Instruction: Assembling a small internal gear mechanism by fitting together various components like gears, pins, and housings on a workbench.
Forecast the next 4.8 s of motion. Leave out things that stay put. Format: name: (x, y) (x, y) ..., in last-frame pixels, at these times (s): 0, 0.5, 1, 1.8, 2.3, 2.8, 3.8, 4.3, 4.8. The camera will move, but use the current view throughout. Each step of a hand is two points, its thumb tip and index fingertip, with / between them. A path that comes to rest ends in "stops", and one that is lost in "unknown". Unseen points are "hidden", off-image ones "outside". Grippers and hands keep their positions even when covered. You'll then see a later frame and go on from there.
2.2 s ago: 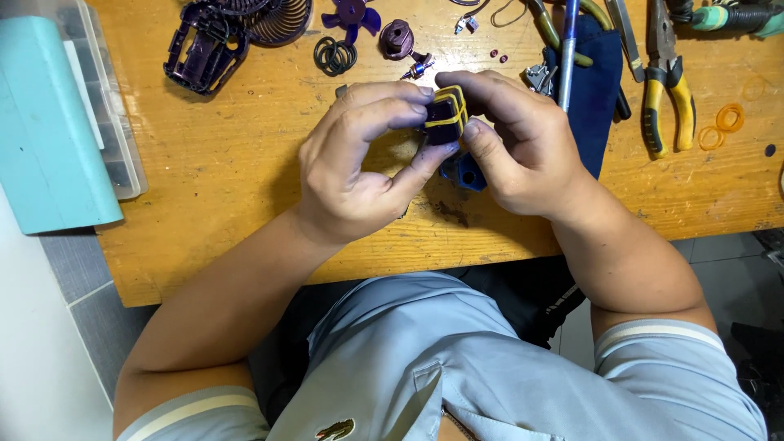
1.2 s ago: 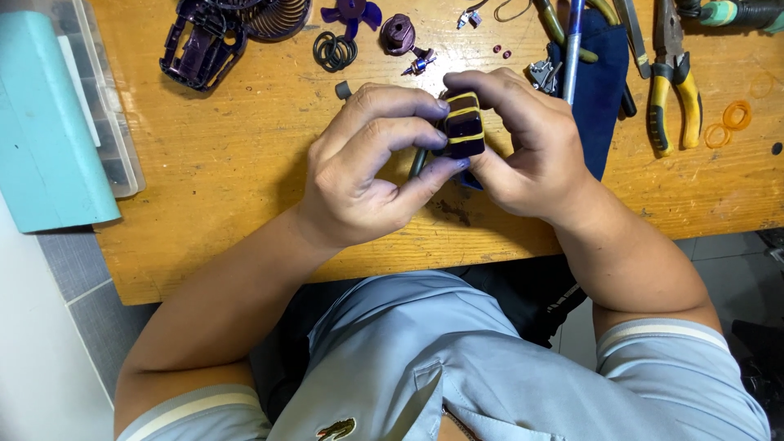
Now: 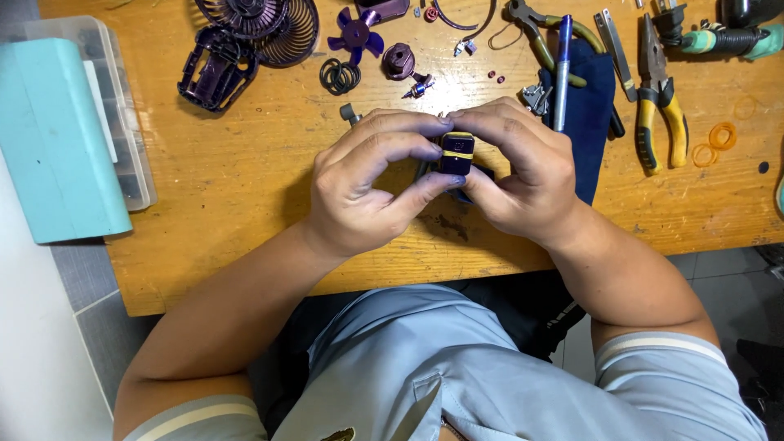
dark purple rectangular housing wrapped in yellow bands: (457, 153) (457, 157) (453, 155) (449, 118) (388, 87) (427, 94) (224, 16) (324, 61) (393, 92)
thin yellow rubber band: (744, 107) (744, 107) (744, 107) (744, 107) (707, 120) (757, 92) hidden hidden hidden
left hand: (460, 175)/(437, 151) (460, 177)/(436, 158) (461, 172)/(449, 127) (452, 141)/(429, 102) (395, 107)/(363, 70) (438, 116)/(408, 74) (236, 17)/outside unknown

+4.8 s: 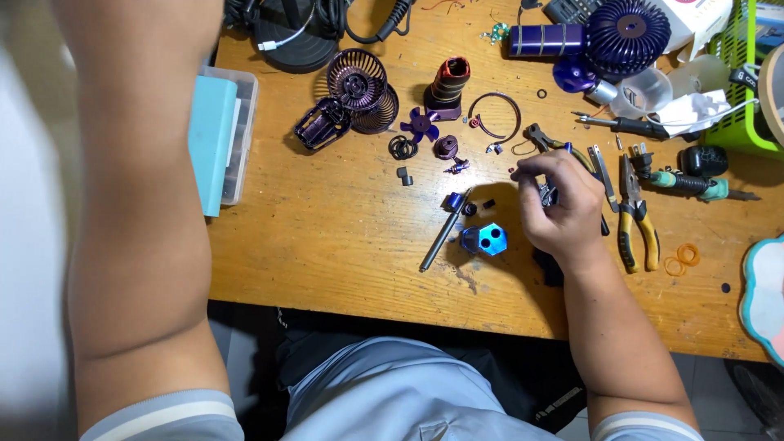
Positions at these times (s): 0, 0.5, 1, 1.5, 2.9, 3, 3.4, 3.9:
dark purple rectangular housing wrapped in yellow bands: (440, 146) (469, 172) (473, 187) (486, 210) (498, 219) (497, 217) (496, 224) (478, 194)
thin yellow rubber band: hidden (517, 183) (528, 187) (513, 201) (520, 207) (521, 205) (518, 201) (503, 194)
left hand: outside (470, 173)/(472, 153) (474, 172)/(479, 172) (493, 198)/(490, 201) (476, 228)/(511, 199) (473, 228)/(509, 199) (466, 235)/(502, 207) (479, 222)/(480, 175)
right hand: (532, 171)/(519, 167) (510, 209)/(571, 168) (483, 231)/(545, 188) (463, 240)/(509, 199) (484, 238)/(525, 206) (485, 242)/(526, 203) (484, 243)/(522, 201) (480, 235)/(493, 221)

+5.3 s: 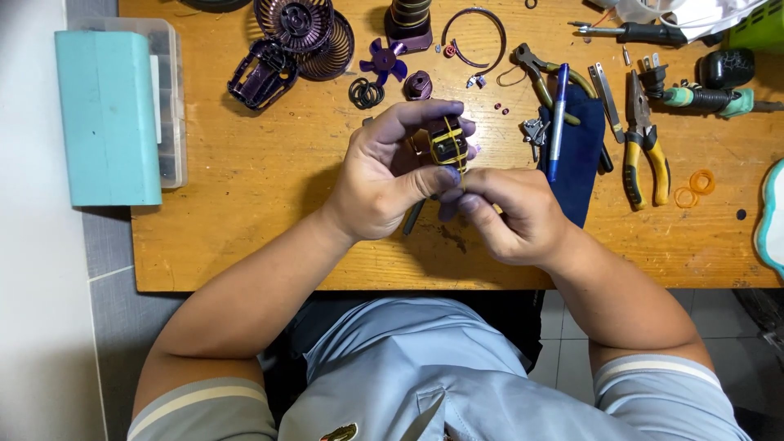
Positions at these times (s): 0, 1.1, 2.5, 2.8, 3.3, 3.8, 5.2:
dark purple rectangular housing wrapped in yellow bands: (447, 141) (445, 119) (452, 159) (467, 179) (475, 188) (465, 163) (446, 135)
thin yellow rubber band: (457, 157) (460, 150) (466, 158) (477, 167) (482, 175) (474, 163) (452, 166)
left hand: (451, 176)/(454, 109) (449, 140)/(453, 102) (437, 166)/(466, 143) (458, 191)/(486, 159) (463, 205)/(479, 160) (459, 185)/(464, 141) (436, 142)/(454, 130)
right hand: (466, 200)/(449, 196) (469, 177)/(470, 189) (486, 156)/(506, 179) (495, 150)/(509, 174) (495, 138)/(502, 169) (493, 168)/(487, 183) (467, 171)/(465, 175)

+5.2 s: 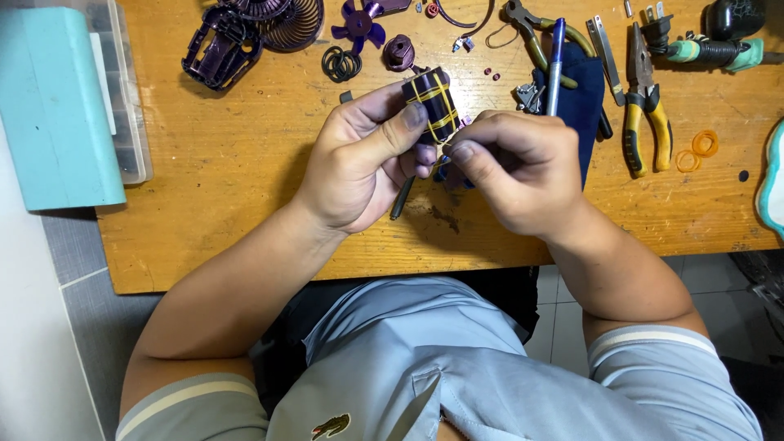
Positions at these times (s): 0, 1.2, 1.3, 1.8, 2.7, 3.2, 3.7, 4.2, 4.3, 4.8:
dark purple rectangular housing wrapped in yellow bands: (432, 107) (458, 130) (461, 130) (470, 146) (475, 151) (470, 135) (467, 130) (451, 116) (441, 108) (428, 98)
thin yellow rubber band: (441, 142) (461, 126) (464, 127) (477, 140) (490, 143) (486, 135) (481, 134) (459, 134) (451, 128) (439, 125)
left hand: (421, 116)/(441, 101) (453, 152)/(469, 101) (455, 151)/(470, 101) (446, 166)/(471, 118) (445, 154)/(476, 120) (430, 138)/(464, 104) (429, 132)/(458, 98) (438, 138)/(445, 87) (441, 133)/(440, 82) (434, 123)/(427, 71)
right hand: (458, 147)/(455, 151) (574, 128)/(529, 16) (576, 129)/(532, 22) (578, 159)/(560, 77) (538, 194)/(564, 156) (528, 191)/(559, 173) (523, 201)/(554, 196) (485, 202)/(513, 208) (475, 194)/(502, 202) (465, 173)/(490, 176)

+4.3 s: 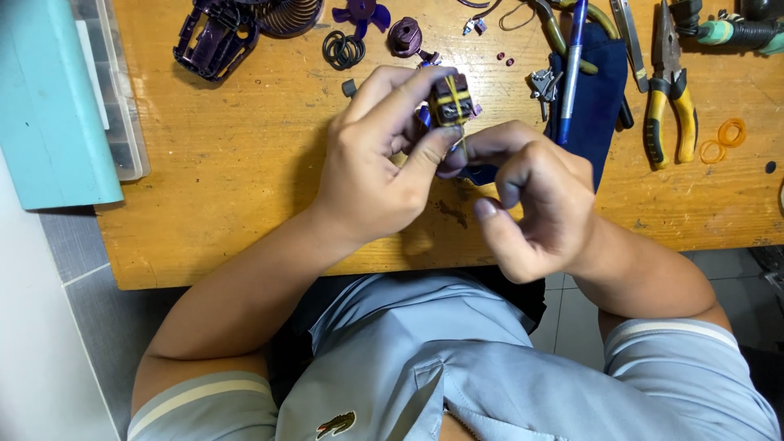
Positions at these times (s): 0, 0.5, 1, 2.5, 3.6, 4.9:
dark purple rectangular housing wrapped in yellow bands: (450, 100) (436, 90) (435, 95) (435, 85) (433, 91) (443, 91)
thin yellow rubber band: (461, 124) (448, 120) (441, 127) (439, 138) (447, 143) (446, 99)
left hand: (449, 128)/(449, 72) (442, 118)/(435, 59) (434, 120)/(439, 63) (420, 97)/(429, 48) (418, 111)/(426, 46) (431, 110)/(433, 64)
right hand: (485, 195)/(515, 204) (475, 172)/(502, 176) (458, 183)/(459, 180) (465, 207)/(453, 193) (464, 187)/(461, 189) (475, 117)/(502, 139)

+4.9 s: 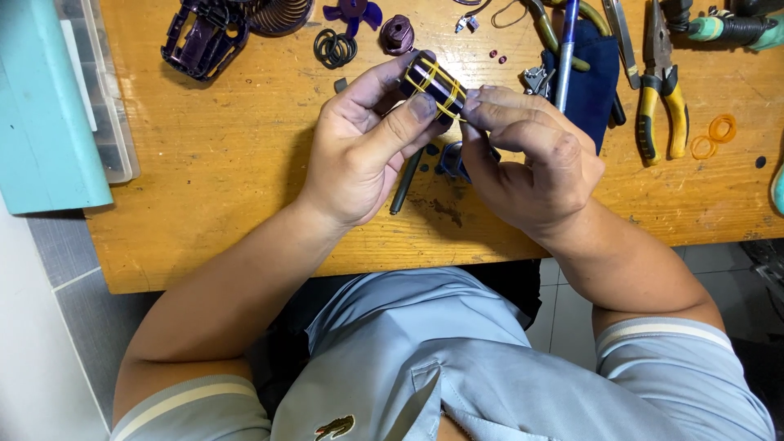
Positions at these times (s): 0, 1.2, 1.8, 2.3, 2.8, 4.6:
dark purple rectangular housing wrapped in yellow bands: (435, 88) (375, 74) (385, 110) stops
blue hexagonal metal block with two holes: (454, 160) (454, 160) (454, 160) (492, 127) stops
small blue cylindrical cap: hidden (416, 117) (416, 117) (417, 96) (408, 72) (405, 71)
left hand: (424, 108)/(425, 61) (387, 92)/(391, 32) (423, 150)/(408, 74) (423, 107)/(400, 96) (415, 89)/(397, 74) (404, 80)/(404, 48)
right hand: (468, 114)/(495, 136) (522, 56)/(543, 20) (491, 133)/(491, 80) (504, 148)/(504, 99) (531, 85)/(542, 41) unknown

